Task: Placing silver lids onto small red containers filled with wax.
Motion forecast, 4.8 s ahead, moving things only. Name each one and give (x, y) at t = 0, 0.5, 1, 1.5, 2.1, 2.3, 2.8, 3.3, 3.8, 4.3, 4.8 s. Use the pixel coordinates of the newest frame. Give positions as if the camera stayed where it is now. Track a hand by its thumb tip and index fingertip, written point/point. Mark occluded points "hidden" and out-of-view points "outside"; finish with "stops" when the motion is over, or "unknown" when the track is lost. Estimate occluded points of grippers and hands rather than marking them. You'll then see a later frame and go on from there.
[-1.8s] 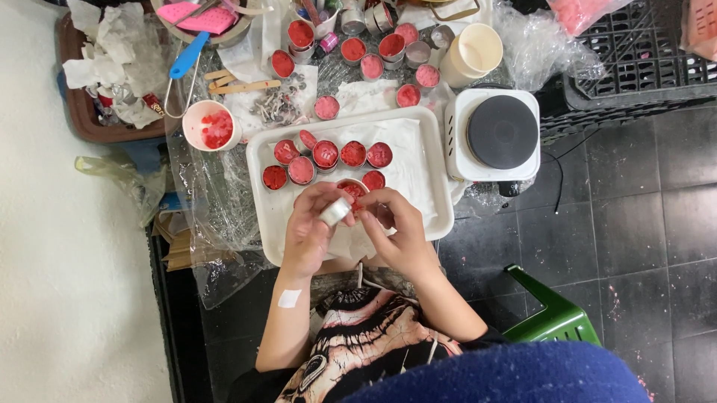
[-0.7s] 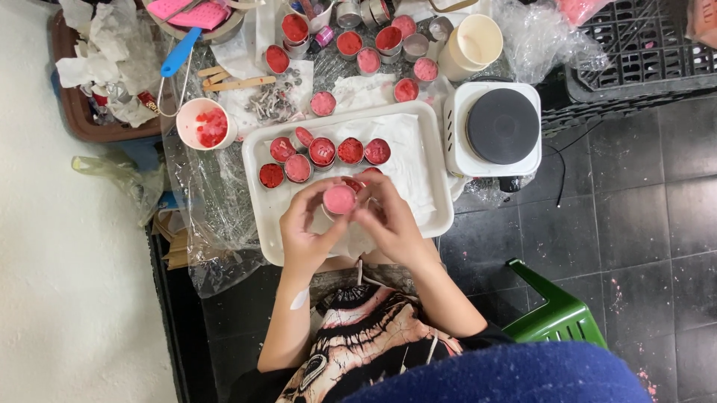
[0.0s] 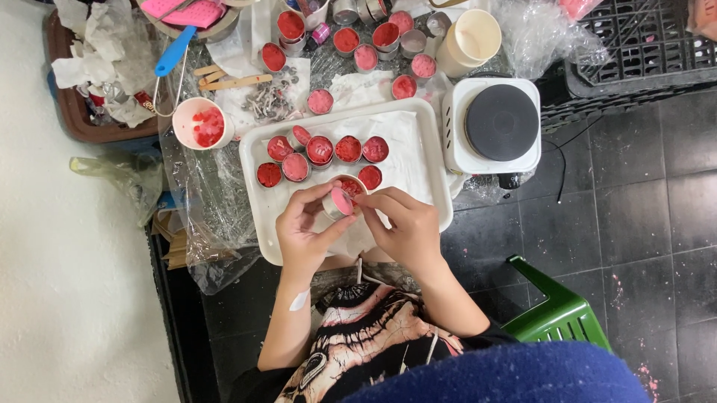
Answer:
pink wax tealight tin: (341, 200) (339, 205) (335, 211) (331, 223) (323, 220) (320, 212) (332, 206) (333, 216) (333, 218) (340, 217) (339, 215)
small metal scraping tool: (360, 201) (352, 198) (347, 205) (344, 207) (344, 206) (344, 205) (345, 204) hidden hidden hidden (348, 200)
left hand: (353, 218)/(331, 186) (353, 222)/(332, 193) (341, 221)/(335, 200) (327, 222)/(334, 221) (310, 206)/(331, 216) (302, 197)/(332, 213) (320, 201)/(335, 191) (314, 202)/(339, 204) (317, 194)/(348, 210) (323, 195)/(350, 208) (324, 193)/(352, 204)
right hand: (367, 207)/(360, 198) (369, 203)/(359, 197) (361, 209)/(353, 202) (363, 215)/(350, 208) (364, 211)/(346, 194) (365, 211)/(342, 184) (358, 211)/(351, 202) (360, 209)/(352, 205) (361, 210)/(353, 204) stops

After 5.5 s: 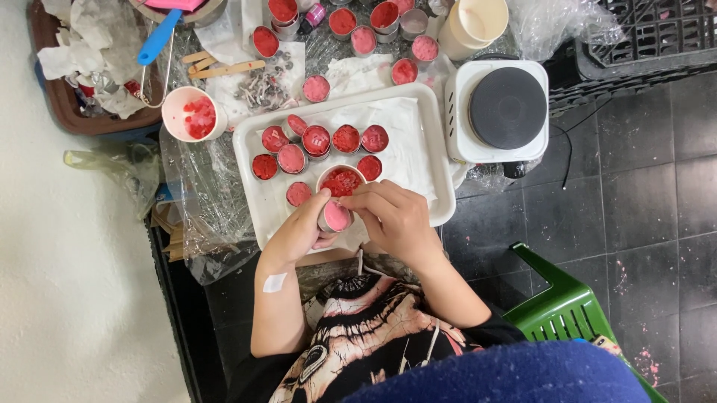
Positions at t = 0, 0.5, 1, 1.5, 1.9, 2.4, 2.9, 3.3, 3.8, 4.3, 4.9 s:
pink wax tealight tin: (335, 216) (341, 230) (335, 206) (329, 196) (332, 202) (272, 213) (277, 222) stops
mottled red wax tealight tin: (374, 139) (374, 139) (374, 139) (374, 139) (374, 139) (374, 139) (374, 139) (374, 139) (374, 139) (377, 149) (359, 187)
small metal scraping tool: (339, 200) (350, 200) (360, 200) (360, 197) (368, 194) (369, 198) (370, 202) (371, 195) hidden hidden hidden
left hand: (325, 192)/(331, 219) (335, 201)/(348, 237) (326, 185)/(327, 197) (306, 186)/(317, 177) (316, 188)/(322, 181) (293, 215)/(273, 188) (309, 213)/(286, 181) (334, 196)/(359, 180) (319, 169)/(325, 153) (333, 168)/(334, 151) (367, 200)/(353, 168)
right hand: (354, 206)/(345, 200) (354, 211)/(343, 205) (355, 203)/(353, 196) (356, 201)/(352, 191) (350, 193)/(346, 183) (372, 197)/(352, 180) (357, 200)/(359, 194) (361, 198)/(357, 176) (370, 188)/(369, 182) (368, 170)/(380, 130) (383, 179)/(355, 165)

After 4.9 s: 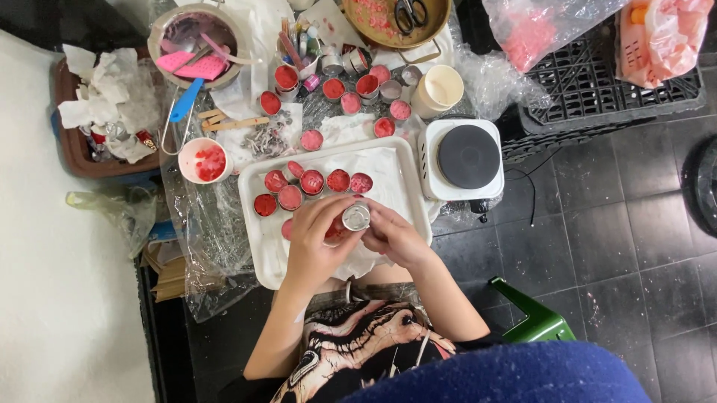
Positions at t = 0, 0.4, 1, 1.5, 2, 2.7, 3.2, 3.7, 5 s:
mottled red wax tealight tin: (356, 216) (342, 229) (291, 232) (292, 229) stops
red wax tealight tin: (363, 204) (363, 204) (364, 206) (378, 208) (360, 222) (346, 225) (343, 228) (344, 229) (334, 220)
left hand: (362, 229)/(351, 200) (351, 240)/(342, 211) (307, 239)/(285, 220) (308, 235)/(281, 207) (360, 245)/(345, 206) (350, 236)/(323, 203) (352, 241)/(338, 210) (351, 245)/(338, 211) (344, 234)/(328, 203)
right hand: (374, 213)/(350, 202) (357, 223)/(340, 215) (362, 222)/(369, 190) (394, 205)/(363, 200) (378, 215)/(353, 224) (369, 227)/(359, 217) (370, 231)/(368, 226) (365, 229)/(362, 224) (352, 238)/(350, 234)

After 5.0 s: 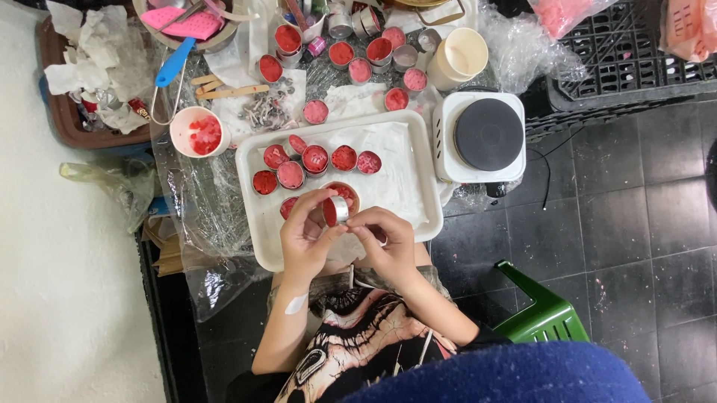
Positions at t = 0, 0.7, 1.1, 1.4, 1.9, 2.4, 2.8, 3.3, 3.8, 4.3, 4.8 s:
red wax tealight tin: (335, 210) (308, 209) (318, 213) (315, 220) (318, 226) (320, 228) (322, 210) (284, 198) (268, 180) stops
pink wax tealight tin: (315, 112) (315, 112) (315, 112) (315, 112) (315, 112) (315, 112) (315, 112) (315, 112) (315, 112) (315, 112) (336, 108)
small metal scraping tool: (367, 231) (362, 216) (362, 231) (358, 233) (356, 233) (357, 229) (363, 211) (360, 206) (364, 195) (364, 198) (371, 200)
left hand: (345, 225)/(329, 191) (288, 214)/(313, 195) (295, 213)/(325, 190) (290, 209)/(330, 204) (304, 212)/(344, 207) (305, 209)/(345, 209) (336, 213)/(313, 190) (300, 208)/(275, 183) (281, 188)/(258, 162) (299, 153)/(284, 124) (332, 118)/(325, 105)
right hand: (354, 229)/(352, 224) (358, 220)/(356, 208) (356, 231)/(352, 223) (356, 235)/(355, 228) (355, 237)/(359, 226) (357, 234)/(357, 227) (347, 202)/(345, 190) (348, 202)/(346, 195) (360, 196)/(358, 186) (356, 203)/(352, 187) (360, 199)/(359, 187)

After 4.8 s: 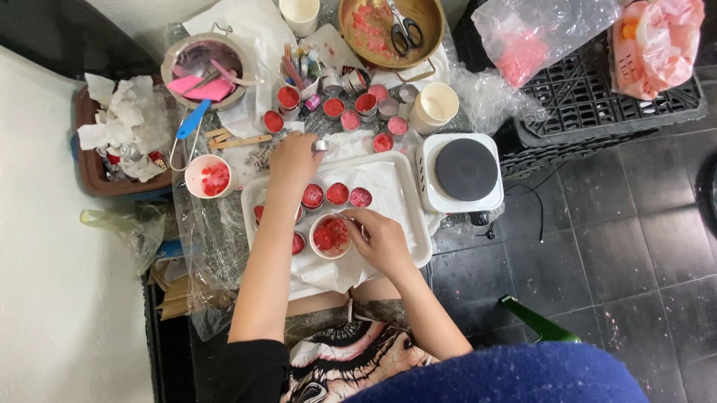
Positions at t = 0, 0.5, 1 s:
pink wax tealight tin: (319, 146) (317, 207) (323, 229)
small metal scraping tool: (356, 224) (356, 227) (350, 237)
left hand: (320, 156)/(314, 145) (324, 216)/(326, 197) (308, 224)/(332, 212)
right hand: (346, 224)/(345, 213) (353, 232)/(350, 217) (351, 241)/(345, 229)

